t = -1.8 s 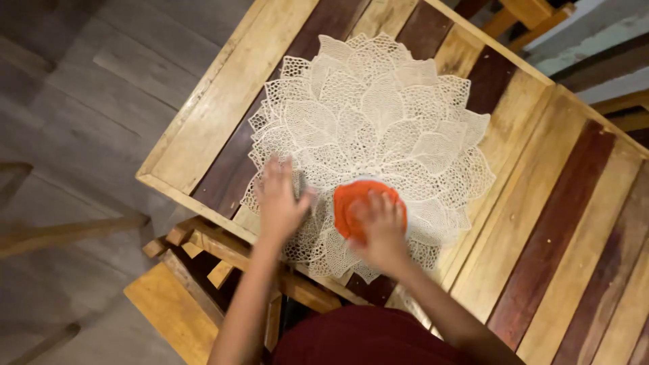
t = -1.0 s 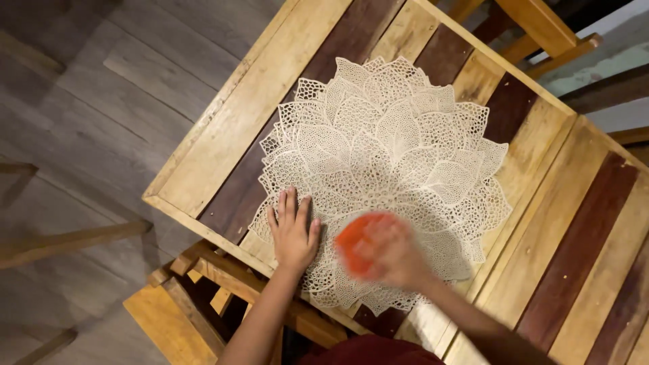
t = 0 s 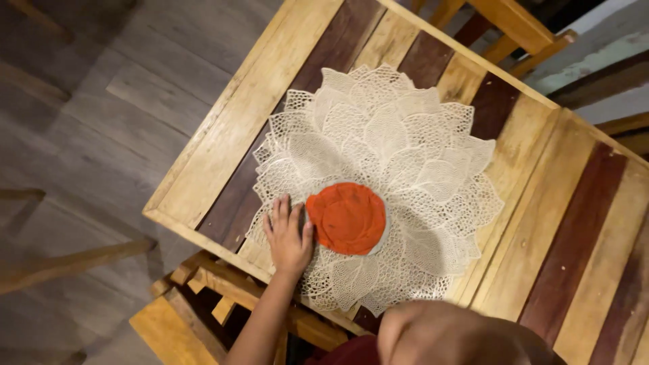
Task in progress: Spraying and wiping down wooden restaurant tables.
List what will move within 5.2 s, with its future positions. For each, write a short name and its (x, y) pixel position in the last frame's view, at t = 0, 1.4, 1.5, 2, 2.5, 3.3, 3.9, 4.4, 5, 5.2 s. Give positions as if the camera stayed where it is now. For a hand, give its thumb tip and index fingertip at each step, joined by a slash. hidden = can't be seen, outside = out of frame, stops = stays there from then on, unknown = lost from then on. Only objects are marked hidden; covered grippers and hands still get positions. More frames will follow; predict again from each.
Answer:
orange cleaning cloth: (347, 218) (414, 175) (371, 204) (423, 220) (424, 224) (342, 272) (323, 280) (356, 221) (354, 258) (404, 261)
cream flower-shaped lace placemat: (377, 198) (377, 198) (377, 198) (377, 198) (370, 209) (372, 215) (381, 221) (389, 209) stops
left hand: (310, 220)/(300, 202) (293, 205)/(265, 186) (293, 205)/(264, 186) (278, 201)/(255, 183) (281, 202)/(265, 191) (293, 227)/(291, 218) (301, 213)/(298, 198) (306, 211)/(299, 195) stops
right hand: outside (398, 191)/(418, 170) (370, 223)/(382, 194) (413, 235)/(426, 217) (418, 237)/(433, 221) (347, 291)/(357, 264) (342, 287)/(336, 271) (373, 242)/(371, 226) (366, 264)/(361, 244) (404, 273)/(392, 262)

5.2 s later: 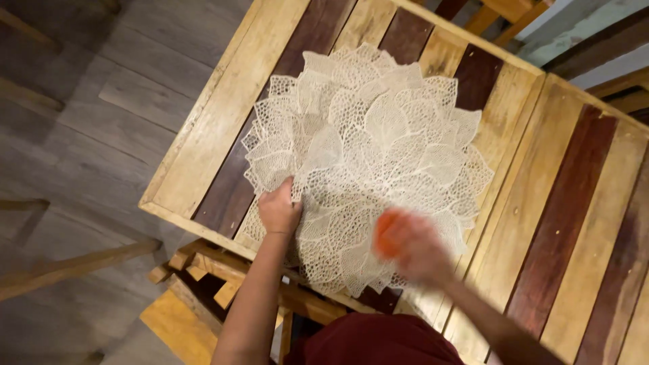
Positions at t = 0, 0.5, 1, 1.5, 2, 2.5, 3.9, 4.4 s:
orange cleaning cloth: (393, 234) (316, 239) (376, 124) (404, 125) (330, 105) (288, 223) (326, 234) (488, 203)
cream flower-shaped lace placemat: (377, 189) (369, 185) (370, 189) (371, 193) (366, 192) (365, 188) (370, 174) (376, 172)
left hand: (299, 198)/(291, 177) (290, 184)/(282, 177) (275, 168)/(275, 180) (270, 172)/(274, 173) (267, 171)/(271, 170) (267, 168)/(270, 162) (278, 176)/(275, 167) (307, 169)/(307, 164)
right hand: (392, 244)/(381, 236) (308, 238)/(310, 211) (370, 132)/(373, 125) (391, 140)/(390, 136) (339, 128)/(325, 108) (292, 226)/(290, 206) (321, 249)/(320, 218) (485, 205)/(497, 191)

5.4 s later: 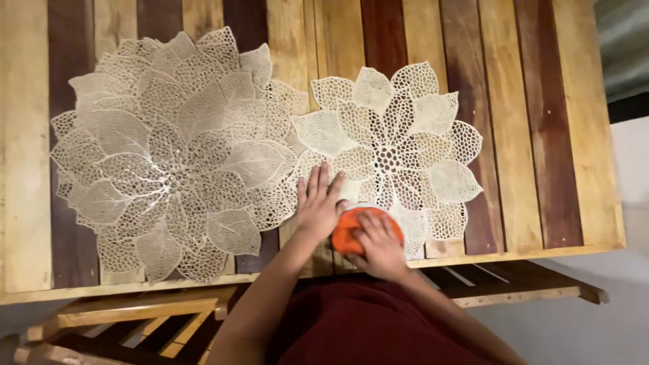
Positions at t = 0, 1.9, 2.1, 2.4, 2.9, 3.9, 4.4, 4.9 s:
orange cleaning cloth: (363, 231) (379, 190) (470, 93) (356, 188) (342, 147) (353, 96) (415, 105) (473, 172)
left hand: (348, 200)/(341, 174) (357, 211)/(345, 176) (358, 210)/(344, 176) (358, 212)/(342, 176) (359, 212)/(348, 178) (349, 200)/(342, 176) (346, 208)/(339, 182) (341, 209)/(336, 184)
right hand: (358, 240)/(363, 224) (381, 196)/(370, 185) (447, 111)/(442, 103) (373, 148)/(375, 136) (351, 164)/(343, 136) (357, 121)/(356, 97) (410, 126)/(420, 113) (440, 194)/(464, 170)

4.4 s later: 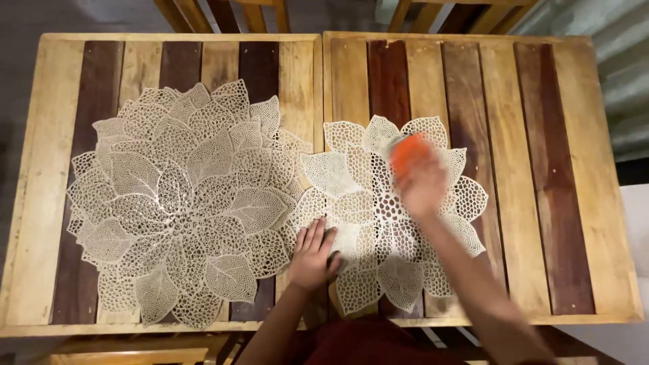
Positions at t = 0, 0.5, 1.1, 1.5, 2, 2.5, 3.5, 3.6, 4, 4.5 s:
orange cleaning cloth: (411, 157) (471, 225) (452, 256) (438, 271) (643, 290) (438, 311) (415, 245) (401, 247) (363, 257) (333, 257)
cream flower-shaped lace placemat: (390, 207) (390, 207) (390, 207) (380, 215) outside (476, 237) (482, 221) stops
cream flower-shaped lace placemat: (180, 224) (180, 224) (180, 224) (180, 224) (180, 224) (180, 224) (181, 213) (180, 210) (138, 188) (240, 228)
stack of cream lace placemats: (185, 197) (185, 197) (185, 197) (185, 197) (185, 197) (185, 197) (192, 194) (189, 192) (153, 171) (136, 175)
left hand: (339, 254)/(333, 228) (334, 254)/(331, 229) (346, 271)/(329, 236) (366, 287)/(334, 244) (441, 306)/(438, 272) (385, 270)/(376, 244) (277, 263)/(248, 231) (274, 263)/(245, 229) (215, 254)/(202, 221) (282, 298)/(289, 276)
right hand: (406, 176)/(415, 165) (438, 245)/(462, 222) (431, 254)/(475, 231) (434, 256)/(449, 237) (615, 289)/(631, 250) (434, 315)/(431, 276) (407, 251)/(410, 221) (400, 252)/(404, 224) (364, 256)/(366, 229) (330, 239)/(324, 233)

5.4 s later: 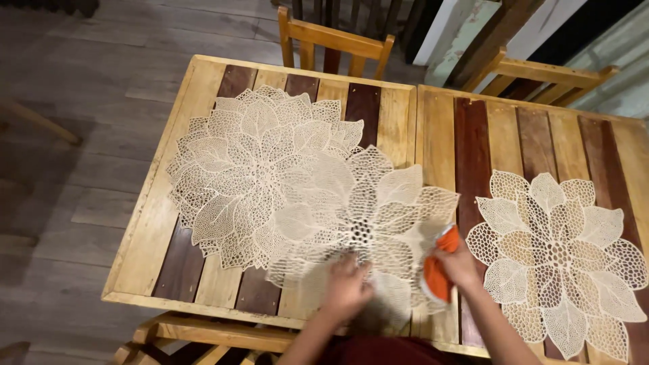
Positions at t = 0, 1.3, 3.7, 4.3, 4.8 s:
orange cleaning cloth: (440, 268) (441, 256) (335, 257) (318, 234) (321, 201)
cream flower-shaped lace placemat: (360, 231) (392, 238) stops
left hand: (373, 287)/(370, 266) (346, 269)/(336, 241) (331, 265)/(308, 240) stops
right hand: (432, 253)/(435, 243) (427, 267)/(441, 250) (345, 251)/(339, 233) (319, 239)/(314, 216) (325, 193)/(322, 183)

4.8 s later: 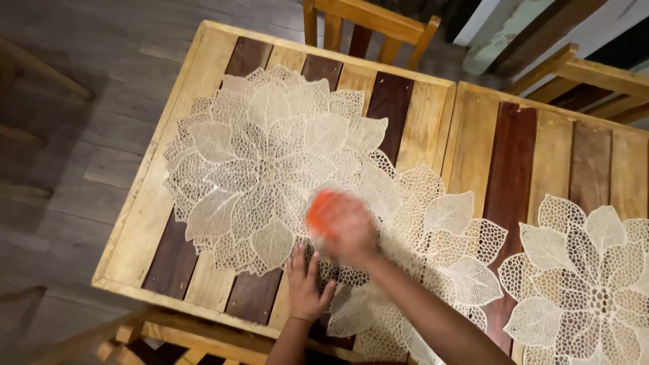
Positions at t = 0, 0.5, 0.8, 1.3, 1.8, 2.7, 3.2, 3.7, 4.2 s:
orange cleaning cloth: (330, 214) (338, 204) (381, 269) (381, 331) (462, 235) (506, 328) (430, 300) (440, 250) (464, 225)
cream flower-shaped lace placemat: (408, 264) (408, 264) (408, 264) (408, 264) (408, 264) (485, 205) (411, 240) stops
left hand: (334, 277)/(316, 248) (334, 278)/(315, 249) (336, 279)/(320, 249) (336, 278)/(323, 246) (333, 279)/(322, 249) (352, 280)/(350, 257) (353, 285)/(340, 256) (357, 287)/(347, 258) (353, 285)/(347, 258)
right hand: (336, 205)/(334, 193) (340, 222)/(344, 198) (374, 281)/(364, 256) (380, 335)/(372, 305) (446, 236)/(479, 214) (493, 333)/(511, 313) (413, 302)/(418, 283) (455, 260)/(441, 249) (436, 242)/(444, 234)

